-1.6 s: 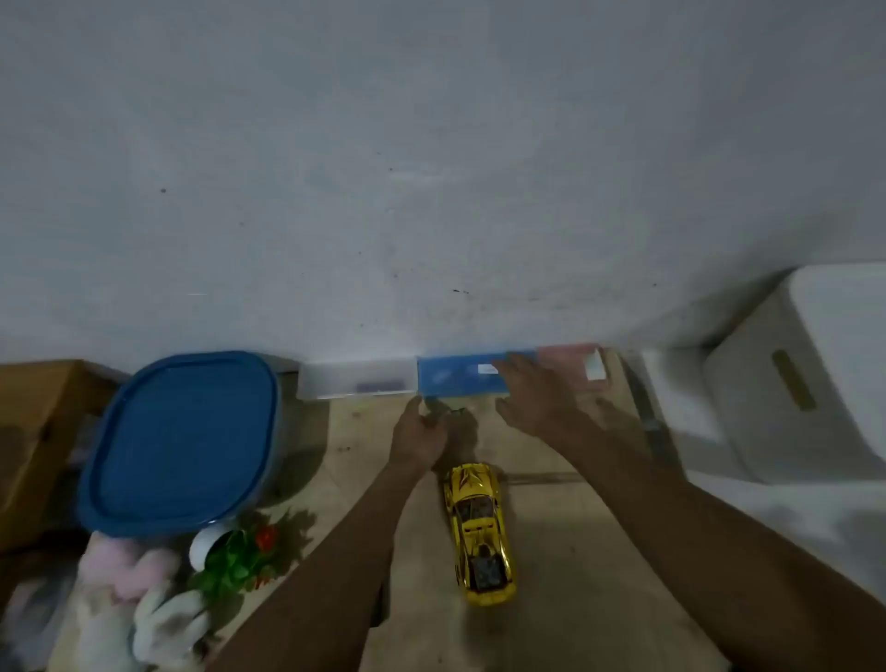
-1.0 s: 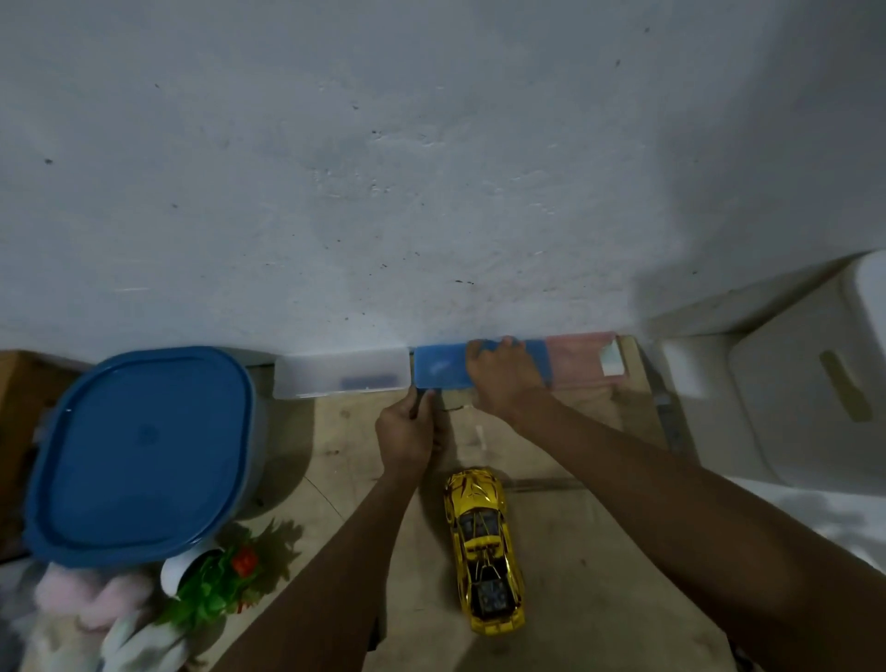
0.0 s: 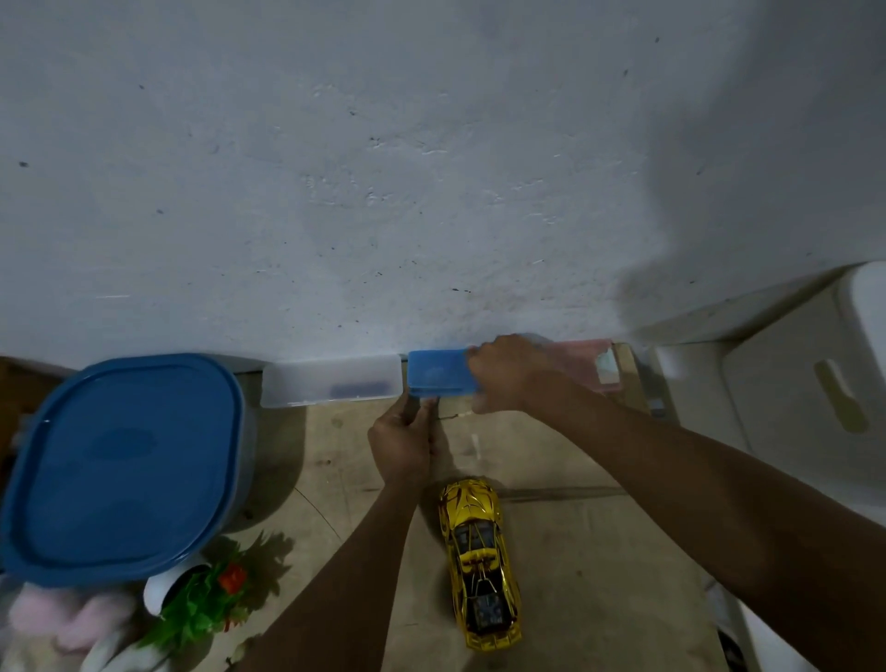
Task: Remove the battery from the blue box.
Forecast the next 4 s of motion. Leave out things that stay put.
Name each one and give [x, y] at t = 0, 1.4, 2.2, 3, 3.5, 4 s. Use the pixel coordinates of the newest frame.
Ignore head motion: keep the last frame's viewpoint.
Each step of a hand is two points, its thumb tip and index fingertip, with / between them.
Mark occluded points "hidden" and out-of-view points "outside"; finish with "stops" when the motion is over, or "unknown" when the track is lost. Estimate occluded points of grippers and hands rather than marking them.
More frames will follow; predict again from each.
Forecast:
bunch of blue and white batteries: hidden [441, 393] [441, 398] [445, 396] [507, 422] [517, 436]
left hand: [430, 398]/[433, 396] [408, 417]/[415, 411] [406, 414]/[414, 420] [406, 413]/[414, 420] [407, 414]/[414, 421] [406, 409]/[407, 416]
right hand: [474, 389]/[474, 357] [466, 392]/[463, 383] [451, 411]/[469, 411] [435, 392]/[451, 392] [491, 401]/[481, 410] [495, 423]/[499, 444]

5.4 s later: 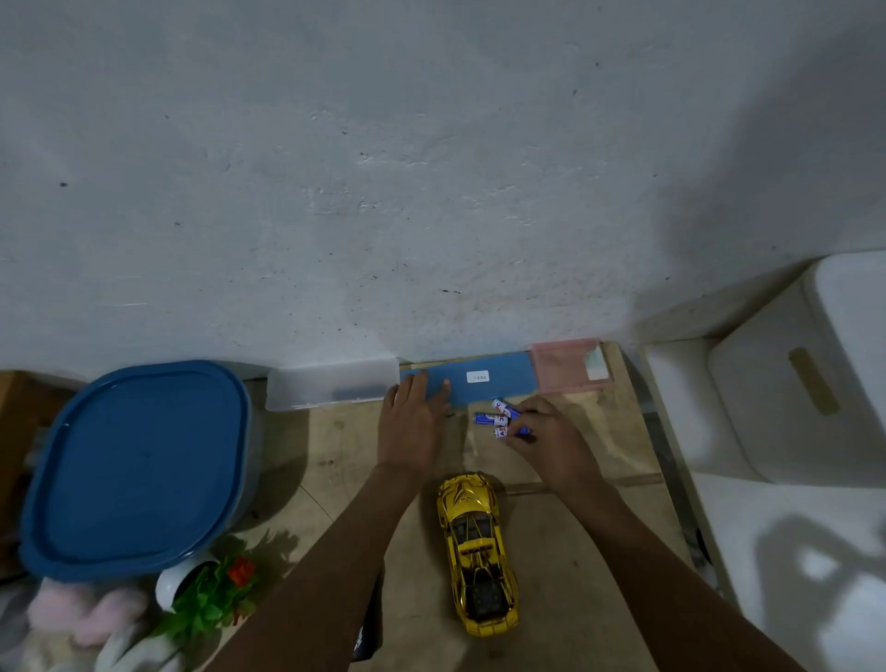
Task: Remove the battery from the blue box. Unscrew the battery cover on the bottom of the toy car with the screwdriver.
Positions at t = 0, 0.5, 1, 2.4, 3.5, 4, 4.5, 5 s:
bunch of blue and white batteries: [504, 418] [501, 416] [502, 403] stops
black-handled screwdriver: hidden hidden hidden hidden [330, 407] [335, 408] [348, 397] [432, 416]
left hand: [436, 432]/[435, 401] [474, 416]/[468, 400] [477, 409]/[483, 392] [295, 418]/[320, 432] [302, 413]/[291, 419] [302, 417]/[307, 420] [301, 419]/[296, 419] [304, 415]/[305, 427]
right hand: [503, 440]/[508, 430] [511, 434]/[514, 416] [501, 421]/[508, 409] [337, 408]/[326, 380] [335, 368]/[339, 364] [344, 404]/[355, 403] [366, 408]/[356, 392] [428, 424]/[423, 436]

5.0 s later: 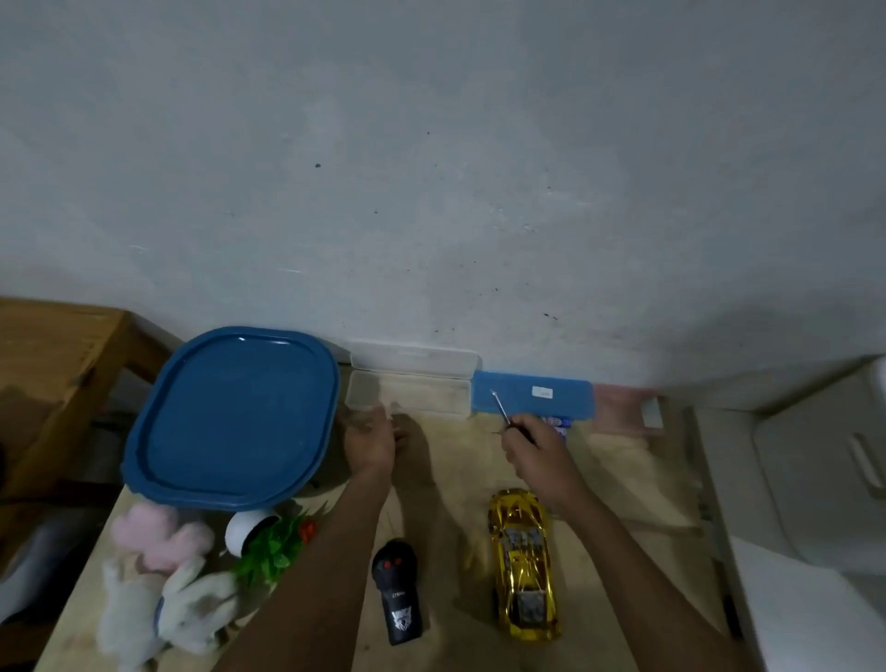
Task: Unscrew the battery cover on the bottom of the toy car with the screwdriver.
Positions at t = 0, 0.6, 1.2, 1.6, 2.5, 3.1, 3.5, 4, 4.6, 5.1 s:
black-handled screwdriver: [512, 423] [605, 514] [609, 517] hidden hidden [600, 526] [616, 552] [621, 569] [623, 572] [625, 562]
gold toy car: [522, 563] [527, 560] [524, 562] [530, 566] [544, 588] [536, 575] [527, 574] [532, 579] [531, 569] [530, 569]
black plastic battery cover: hidden hidden hidden [546, 564] [555, 588] [542, 576] [534, 573] [540, 574] [544, 567] [542, 567]
left hand: [380, 402]/[372, 414] [564, 566]/[499, 491] [539, 563]/[512, 508] [514, 534]/[536, 537] [528, 571]/[533, 543] [513, 559]/[540, 568] [524, 565]/[517, 509] [518, 547]/[518, 497] [521, 552]/[505, 482] [518, 553]/[513, 484]
right hand: [502, 431]/[495, 441] [596, 529]/[592, 510] [600, 510]/[606, 497] [549, 577]/[542, 530] [547, 591]/[538, 567] [598, 534]/[603, 526] [615, 532]/[598, 551] [604, 552]/[584, 543] [611, 551]/[605, 555] [615, 537]/[588, 532]

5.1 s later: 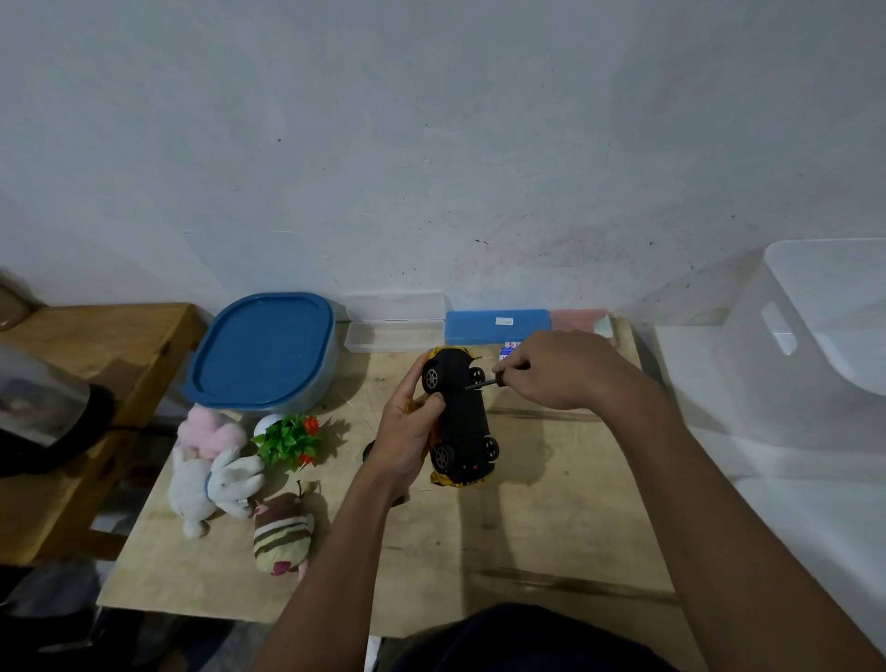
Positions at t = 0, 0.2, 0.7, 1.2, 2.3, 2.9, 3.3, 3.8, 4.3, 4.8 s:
black-handled screwdriver: [503, 374] [496, 367] [487, 357] [484, 354] [484, 359] stops
gold toy car: [458, 416] [451, 410] [443, 397] [441, 392] [442, 405] [446, 402] stops
black plastic battery cover: [467, 412] [460, 406] [453, 394] [449, 389] [449, 400] [453, 398] stops
left hand: [446, 400]/[439, 350] [438, 393]/[429, 347] [430, 382]/[423, 333] [427, 377]/[420, 327] [427, 388]/[412, 343] [430, 384]/[414, 340] [427, 377]/[410, 331] [430, 375]/[415, 329] stops
right hand: [501, 364]/[494, 375] [505, 366]/[482, 355] [493, 345]/[487, 360] [490, 348]/[489, 354] [494, 361]/[477, 331] [499, 348]/[477, 348] [492, 349]/[486, 345] [487, 350]/[494, 349] [486, 346]/[489, 349] [494, 358]/[480, 347]

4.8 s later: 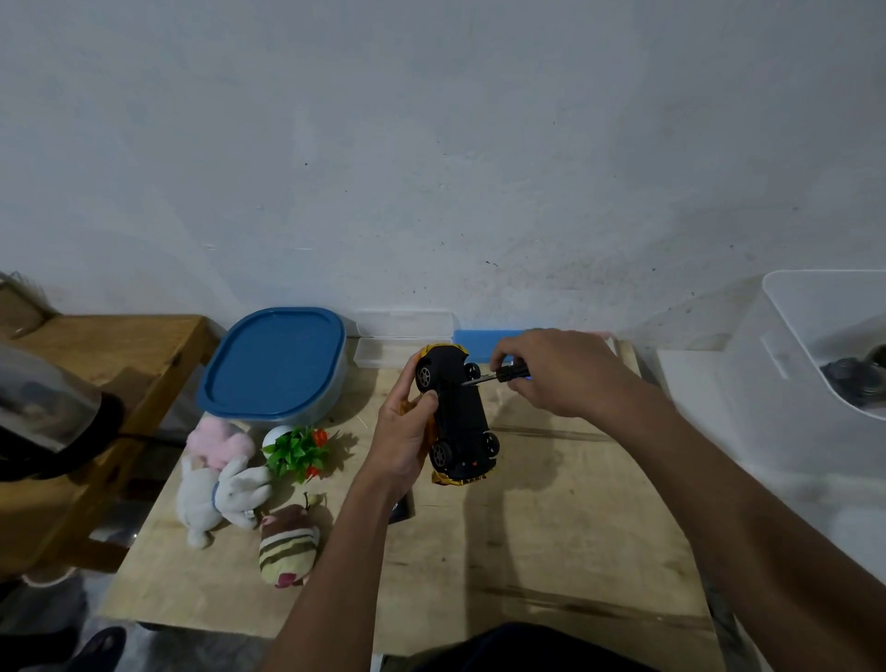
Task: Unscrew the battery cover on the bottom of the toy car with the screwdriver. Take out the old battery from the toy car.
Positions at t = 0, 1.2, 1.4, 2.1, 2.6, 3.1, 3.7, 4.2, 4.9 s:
black-handled screwdriver: [500, 374] [501, 380] [500, 378] [504, 384] [502, 384] [523, 380] [535, 394] [587, 448] [583, 456]
gold toy car: [455, 413] [458, 418] [457, 418] [459, 422] [457, 422] [457, 424] [469, 429] [459, 433] [463, 436]
black plastic battery cover: [462, 409] [466, 416] [465, 417] [466, 421] [463, 421] [458, 419] [480, 418] [554, 462] [555, 470]
left hand: [442, 394]/[428, 350] [444, 401]/[436, 354] [443, 402]/[435, 356] [444, 403]/[438, 359] [442, 401]/[436, 358] [442, 403]/[435, 360] [452, 407]/[455, 367] [443, 415]/[447, 375] [449, 415]/[458, 376]
right hand: [504, 374]/[490, 362] [502, 374]/[495, 370] [503, 366]/[488, 364] [502, 379]/[507, 384] [508, 378]/[493, 370] [491, 403]/[507, 388] [492, 415]/[500, 410] [557, 458]/[559, 459] [573, 451]/[579, 445]

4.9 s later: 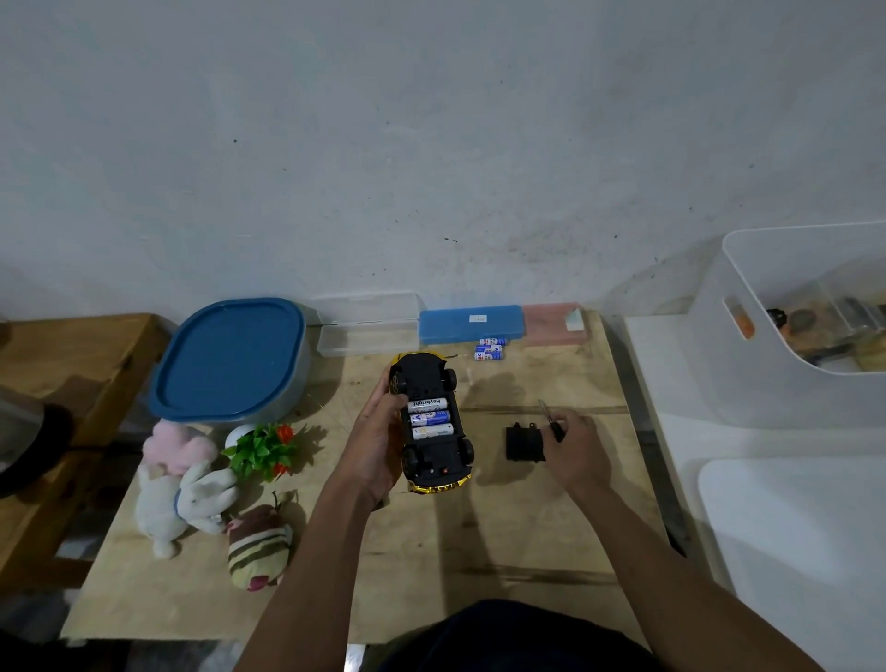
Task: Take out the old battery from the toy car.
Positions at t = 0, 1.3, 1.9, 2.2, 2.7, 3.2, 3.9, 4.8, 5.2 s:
black-handled screwdriver: [555, 430] [549, 464] stops
gold toy car: [431, 423] [433, 405] [432, 412] [405, 411] [409, 431] [423, 439] [418, 439] [418, 411] [423, 420]
left hand: [414, 402]/[422, 361] [418, 396]/[428, 339] [408, 384]/[425, 345] [396, 366]/[408, 340] [408, 376]/[435, 364] [429, 388]/[449, 404] [428, 391]/[442, 403] [404, 367]/[418, 339] [409, 378]/[423, 348]
right hand: [545, 425]/[551, 418] [427, 392]/[454, 378] [450, 390]/[448, 384] [438, 396]/[420, 374] [443, 410]/[412, 392] [449, 417]/[427, 403] [467, 421]/[433, 406] [431, 397]/[438, 384] [441, 407]/[441, 395]

